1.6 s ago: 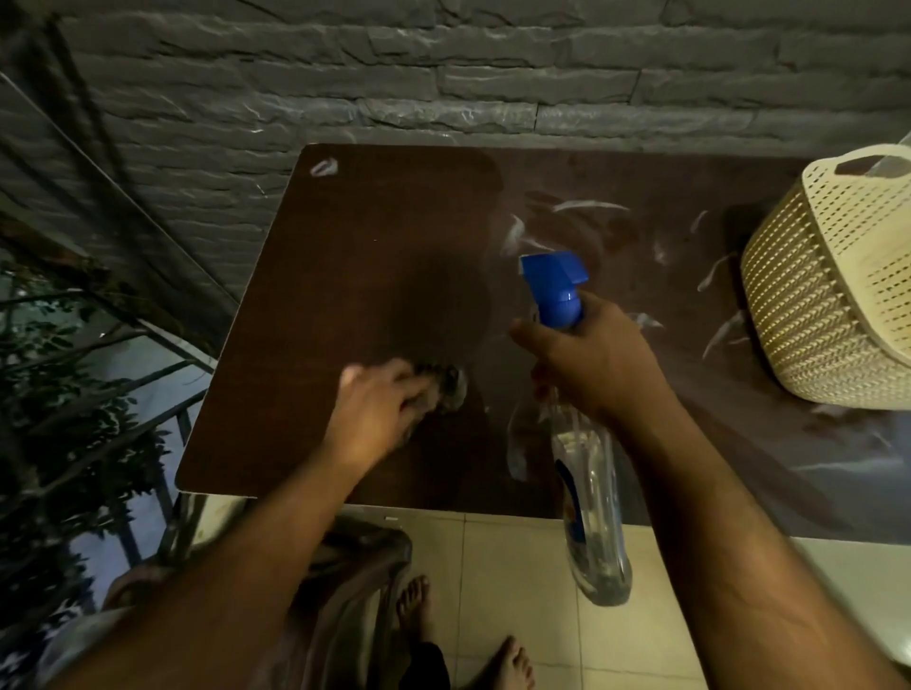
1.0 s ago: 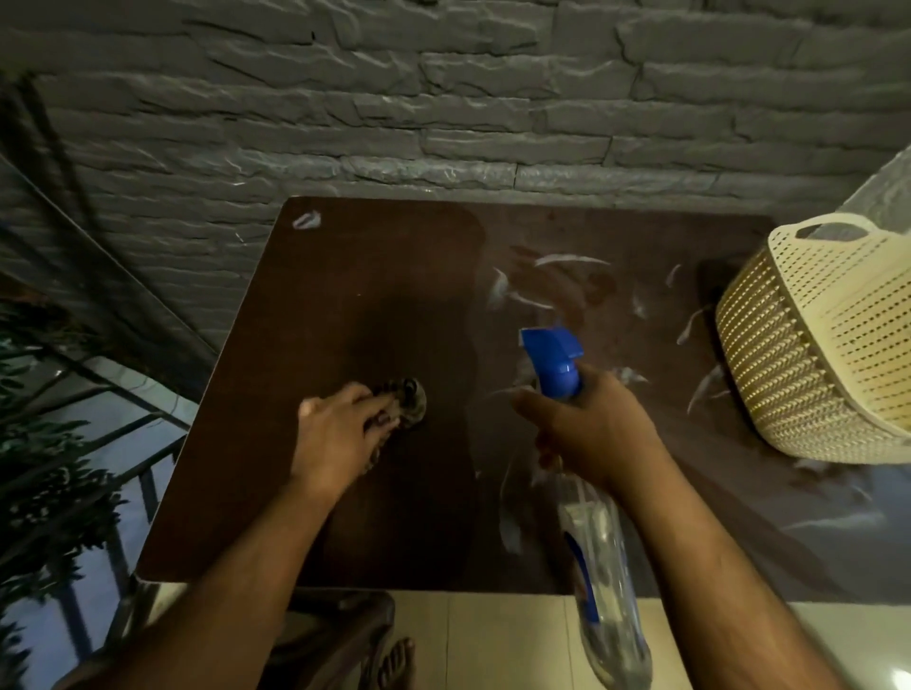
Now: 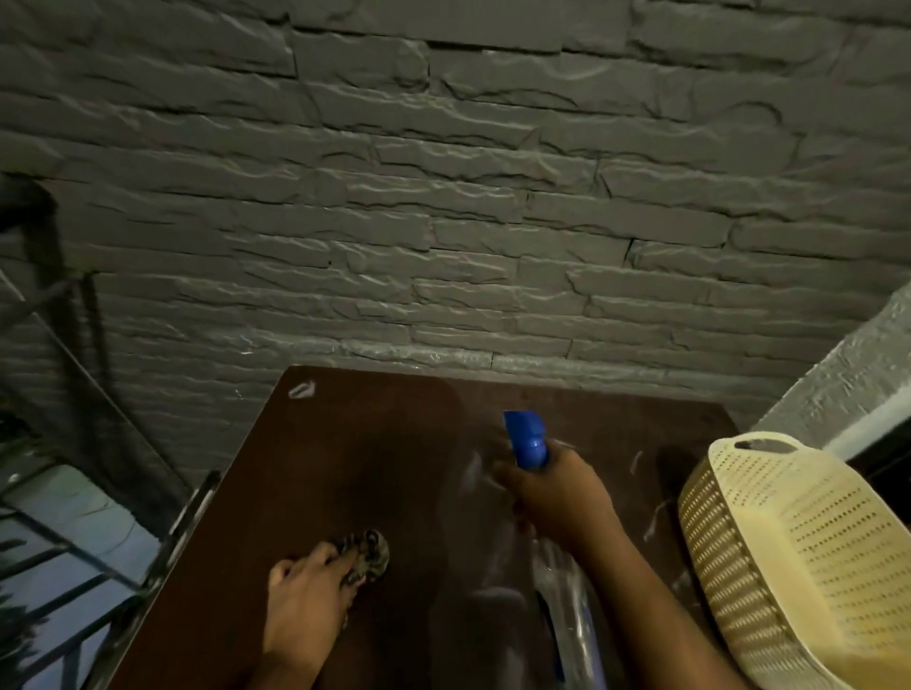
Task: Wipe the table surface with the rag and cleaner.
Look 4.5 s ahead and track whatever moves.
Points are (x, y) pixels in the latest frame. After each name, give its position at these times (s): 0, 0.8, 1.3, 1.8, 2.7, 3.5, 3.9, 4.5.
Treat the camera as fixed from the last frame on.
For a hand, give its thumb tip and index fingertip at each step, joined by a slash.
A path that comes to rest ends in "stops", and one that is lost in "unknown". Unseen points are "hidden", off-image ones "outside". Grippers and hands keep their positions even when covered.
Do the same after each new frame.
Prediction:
clear spray bottle with blue trigger head: (555, 566) (536, 457) (554, 527) (547, 484) (536, 447) (541, 456) (551, 515) (573, 583)
dark patterned rag: (362, 559) (381, 431) (384, 451) (428, 397) (486, 383) (428, 383) (435, 390) (434, 402)
left hand: (357, 575)/(359, 552) (374, 439)/(375, 427) (379, 460)/(378, 447) (424, 402)/(422, 399) (480, 398)/(480, 393) (432, 393)/(432, 387) (431, 395)/(429, 383) (427, 410)/(424, 396)
right hand: (494, 468)/(510, 466) (500, 387)/(513, 396) (504, 446)/(519, 446) (502, 420)/(515, 425) (502, 392)/(512, 398) (505, 400)/(516, 407) (504, 458)/(518, 460) (517, 522)/(532, 520)

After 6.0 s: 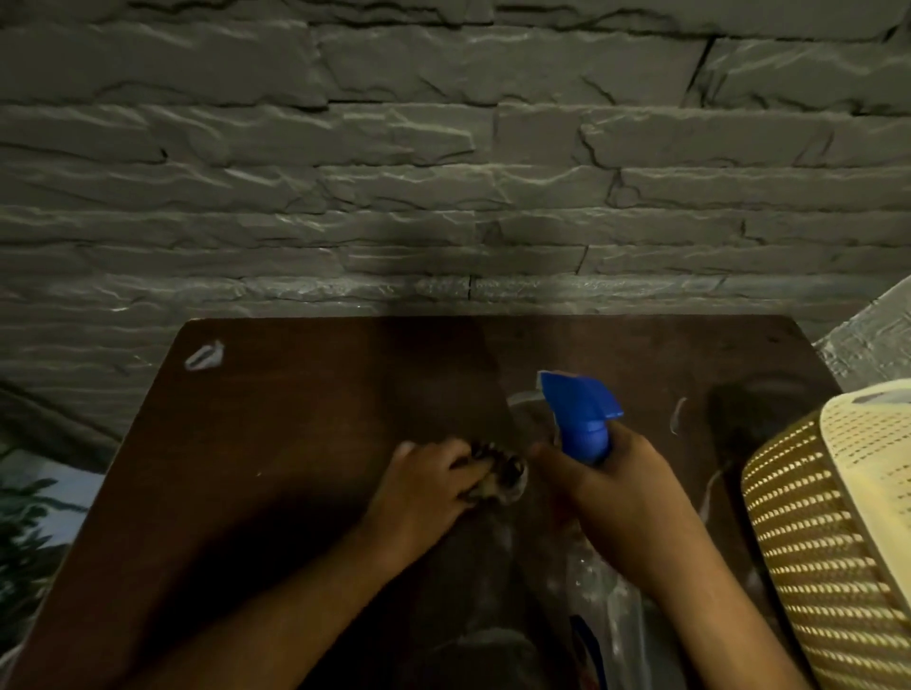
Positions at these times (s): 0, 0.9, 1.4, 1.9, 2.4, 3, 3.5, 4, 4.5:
clear spray bottle with blue trigger head: (598, 569) (618, 628) (632, 683) outside outside outside outside outside outside
dark patterned rag: (492, 474) (468, 513) (443, 526) (449, 470) (377, 473) (375, 473) (411, 598) (406, 549) (403, 575)
left hand: (470, 492)/(484, 466) (423, 534)/(440, 509) (409, 566)/(431, 527) (408, 478)/(419, 448) (367, 500)/(361, 462) (369, 509)/(363, 465) (376, 598)/(392, 553) (370, 584)/(378, 549) (382, 603)/(396, 561)
right hand: (529, 444)/(549, 447) (537, 491)/(557, 490) (542, 517)/(570, 521) (533, 561)/(559, 559) outside outside outside outside outside

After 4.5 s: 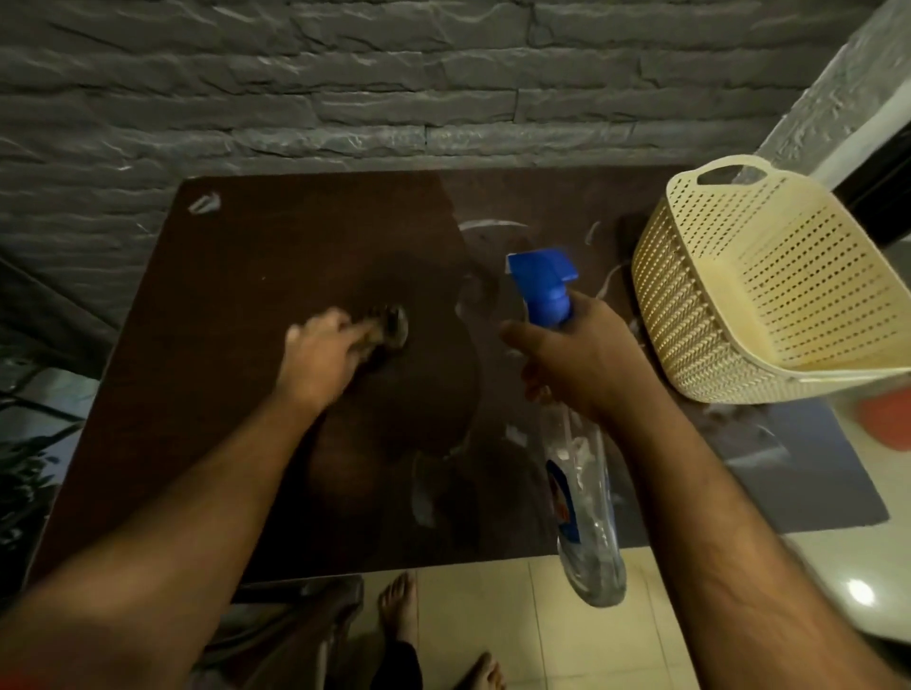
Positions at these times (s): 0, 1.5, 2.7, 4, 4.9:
clear spray bottle with blue trigger head: (572, 430) outside (588, 627) (571, 450) (375, 192)
dark patterned rag: (380, 331) (381, 367) (463, 561) (339, 464) (213, 220)
left hand: (366, 348)/(375, 324) (375, 391)/(379, 354) (433, 558)/(459, 521) (337, 455)/(362, 424) (228, 273)/(222, 275)
right hand: (499, 326)/(519, 320) (485, 639)/(501, 586) (476, 475)/(504, 463) (484, 313)/(511, 275) (353, 155)/(371, 142)

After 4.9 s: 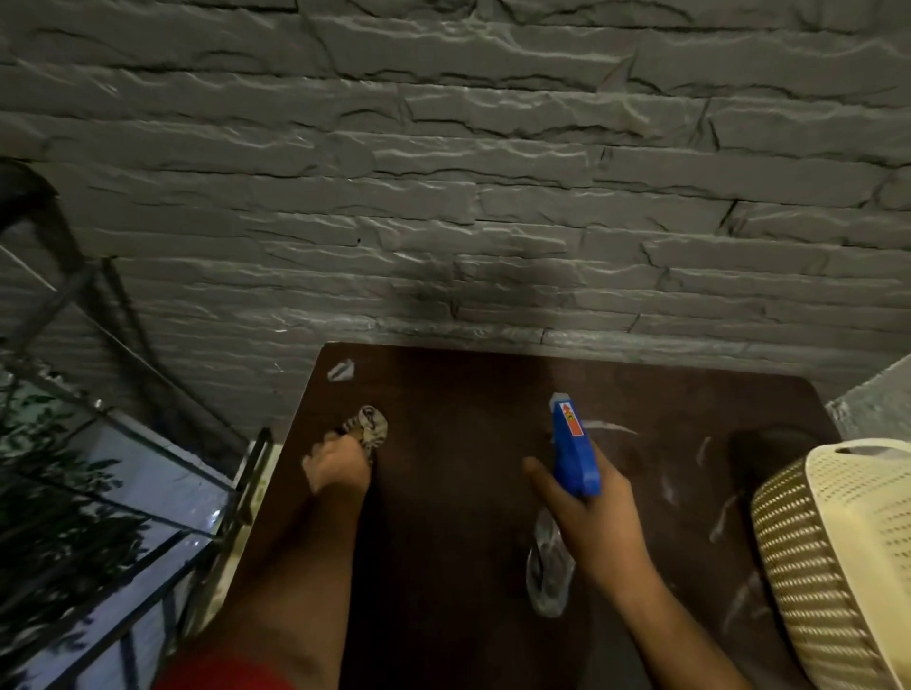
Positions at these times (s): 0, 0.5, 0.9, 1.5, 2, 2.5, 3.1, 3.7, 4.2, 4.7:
clear spray bottle with blue trigger head: (555, 529) (656, 608) outside outside outside outside outside stops
dark patterned rag: (364, 430) (488, 568) (535, 616) outside outside outside stops
cream perforated plastic basket: (847, 569) (847, 569) (847, 569) (847, 569) (847, 569) (847, 569) (876, 584) (799, 513) (550, 403) (381, 405)
left hand: (357, 453)/(350, 448) (490, 608)/(493, 584) (561, 681)/(555, 660) outside outside outside/(762, 673) outside/(847, 560) (767, 529)/(770, 460) (474, 417)/(485, 357) (293, 417)/(312, 371)
right hand: (527, 463)/(545, 457) (630, 545)/(661, 536) outside/(823, 661) outside outside outside outside outside (681, 439)/(661, 429) (470, 416)/(459, 401)

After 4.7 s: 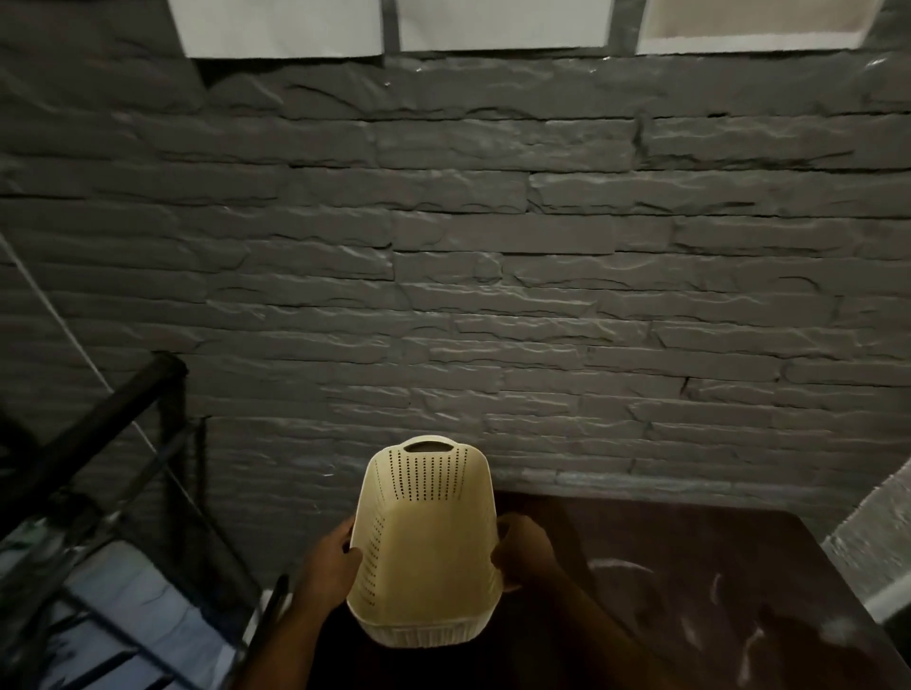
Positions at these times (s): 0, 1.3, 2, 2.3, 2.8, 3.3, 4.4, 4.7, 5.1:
clear spray bottle with blue trigger head: outside outside outside outside outside outside outside (805, 681) (875, 685)
dark patterned rag: outside outside outside outside outside outside (587, 622) (577, 641) (584, 651)
cream perforated plastic basket: (424, 545) (397, 531) stops
left hand: (358, 557)/(371, 514) (419, 504)/(419, 480) outside outside outside outside (631, 658)/(612, 615) (628, 682)/(606, 626) outside/(627, 641)
right hand: (504, 553)/(493, 540) (515, 523)/(516, 497) outside outside outside outside (743, 638)/(740, 611) (718, 587)/(721, 572) (789, 588)/(786, 576)

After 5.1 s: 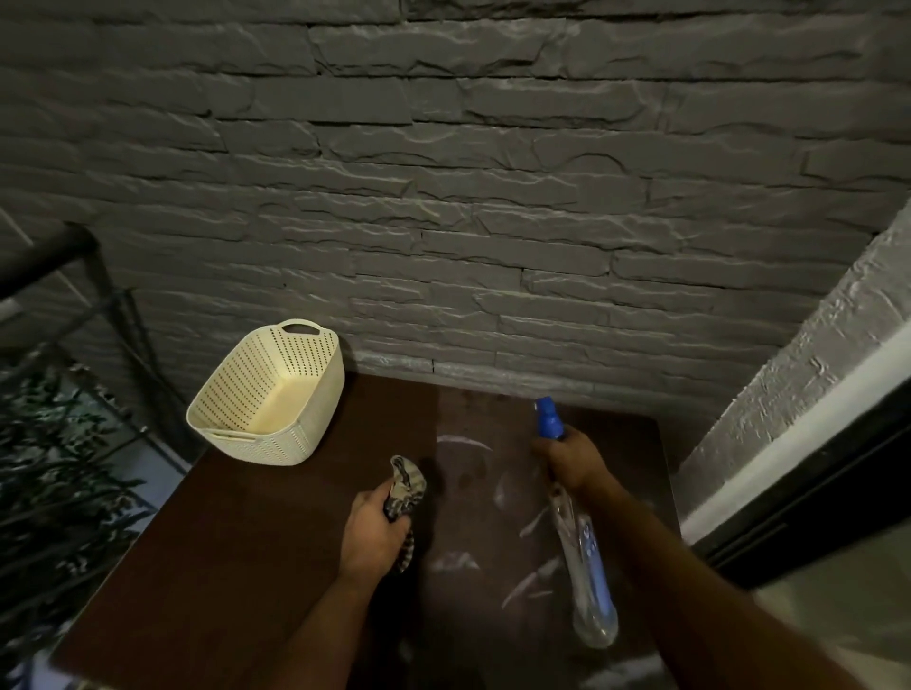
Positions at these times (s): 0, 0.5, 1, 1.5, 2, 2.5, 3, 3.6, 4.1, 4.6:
clear spray bottle with blue trigger head: (574, 526) (576, 570) (575, 633) (555, 518) (514, 480) (497, 456) (506, 450) (515, 461) (537, 479) (529, 487)
dark patterned rag: (404, 498) (406, 513) (396, 525) (387, 518) (383, 443) (480, 429) (426, 399) (475, 396) (503, 416) (497, 456)
left hand: (404, 523)/(402, 480) (410, 539)/(401, 495) (400, 554)/(387, 507) (386, 545)/(377, 500) (382, 455)/(371, 420) (454, 432)/(457, 415) (425, 406)/(424, 402) (474, 406)/(473, 400) (481, 432)/(486, 422) (483, 465)/(491, 454)
right hand: (531, 448)/(536, 440) (526, 491)/(531, 482) (510, 562)/(514, 551) (503, 449)/(508, 442) (470, 417)/(472, 409) (476, 410)/(484, 408) (481, 403)/(484, 399) (493, 416)/(496, 411) (517, 431)/(520, 428) (508, 438)/(512, 434)

